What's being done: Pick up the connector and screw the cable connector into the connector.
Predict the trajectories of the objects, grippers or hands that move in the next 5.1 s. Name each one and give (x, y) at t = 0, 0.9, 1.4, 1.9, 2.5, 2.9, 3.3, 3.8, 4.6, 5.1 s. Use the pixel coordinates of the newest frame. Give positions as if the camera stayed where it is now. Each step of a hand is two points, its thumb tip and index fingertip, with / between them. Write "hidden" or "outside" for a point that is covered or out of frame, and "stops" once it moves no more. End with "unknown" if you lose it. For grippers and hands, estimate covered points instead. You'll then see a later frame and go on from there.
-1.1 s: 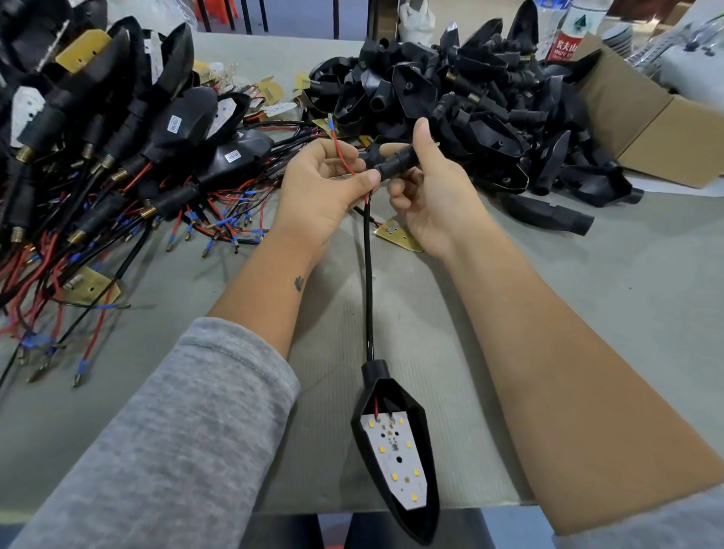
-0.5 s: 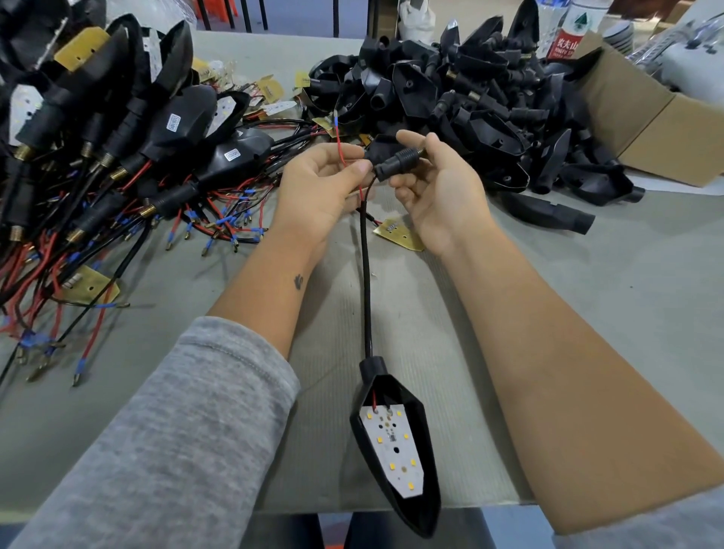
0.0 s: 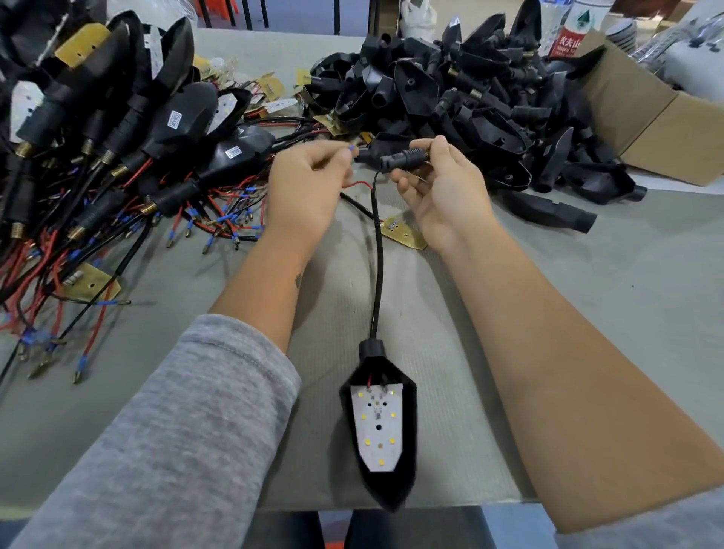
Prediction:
black cylindrical connector with brass thread: (404, 160) (403, 159) (397, 159) (394, 162) (394, 161) (383, 160) (385, 160) (388, 162) (396, 159) (391, 164)
black LED lamp housing with cable: (379, 426) (358, 428) (358, 436) (359, 441) (356, 438) (357, 441) (356, 442) (353, 446) (394, 438) (396, 442)
left hand: (342, 151)/(359, 146) (359, 163)/(369, 168) (362, 158)/(369, 161) (364, 166)/(368, 173) (360, 158)/(365, 164) (357, 162)/(364, 165) (362, 164)/(366, 162) (366, 169)/(369, 165) (376, 168)/(377, 167) (369, 172)/(377, 169)
right hand: (438, 143)/(410, 149) (438, 142)/(407, 148) (425, 138)/(399, 148) (419, 141)/(391, 148) (416, 138)/(393, 149) (389, 157)/(391, 148) (390, 153)/(390, 149) (390, 151)/(395, 150) (400, 145)/(410, 149) (391, 146)/(402, 150)

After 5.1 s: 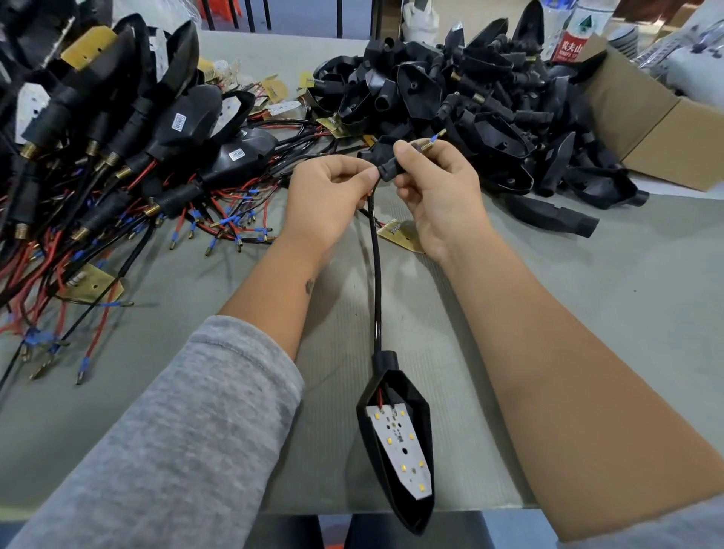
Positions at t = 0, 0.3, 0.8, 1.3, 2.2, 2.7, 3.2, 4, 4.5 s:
black cylindrical connector with brass thread: (394, 168) (401, 157) (408, 157) (402, 170) (388, 192) (381, 204) (375, 202) (392, 109) (190, 39)
black LED lamp housing with cable: (397, 445) (390, 425) (387, 417) (353, 389) (337, 398) (335, 270) (335, 271) (291, 103) outside
left hand: (372, 175)/(380, 173) (379, 169)/(378, 170) (384, 180)/(379, 173) (378, 174)/(374, 164) (387, 165)/(405, 191) (387, 181)/(401, 208) (383, 183)/(392, 205) (255, 102)/(317, 115) outside/(196, 5)
right hand: (394, 149)/(405, 153) (407, 141)/(415, 151) (415, 138)/(424, 151) (403, 147)/(406, 167) (421, 144)/(410, 146) (509, 126)/(491, 116) (419, 191)/(383, 104) (436, 120)/(417, 116) (203, 101)/(215, 133)

